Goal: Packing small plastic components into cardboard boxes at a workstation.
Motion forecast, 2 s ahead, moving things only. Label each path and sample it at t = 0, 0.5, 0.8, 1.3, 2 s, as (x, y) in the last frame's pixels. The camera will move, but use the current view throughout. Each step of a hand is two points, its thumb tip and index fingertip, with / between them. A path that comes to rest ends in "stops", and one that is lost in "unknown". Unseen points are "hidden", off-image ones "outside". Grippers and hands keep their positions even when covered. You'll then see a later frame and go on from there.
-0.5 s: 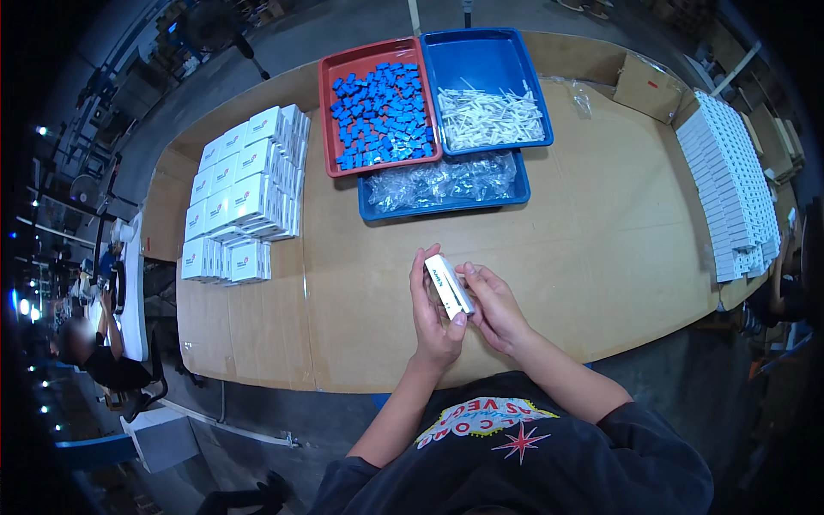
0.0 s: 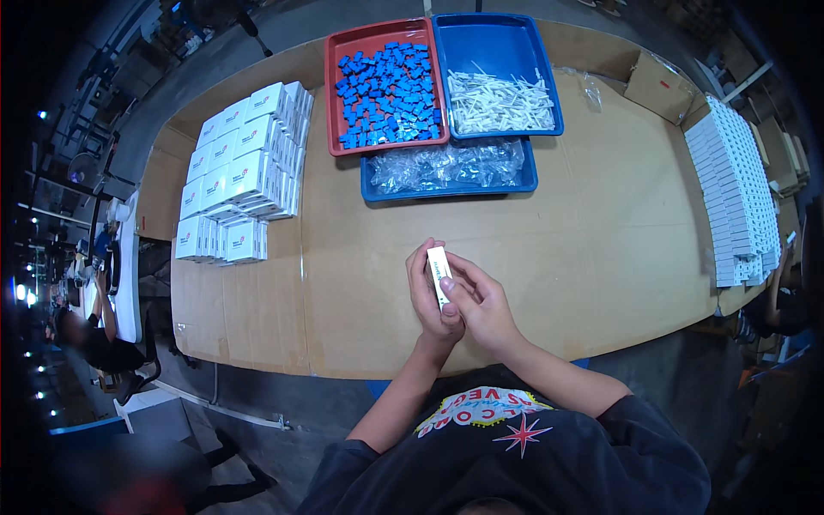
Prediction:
small white cardboard box: (442, 277) (442, 280) (432, 263) (465, 290) (469, 285)
left hand: (444, 304)/(427, 241) (434, 299)/(431, 245) (417, 275)/(422, 237) (429, 266)/(471, 257) (439, 261)/(472, 263)
right hand: (443, 282)/(443, 255) (451, 283)/(441, 254) (452, 276)/(445, 251) (453, 332)/(455, 259) (466, 314)/(463, 254)

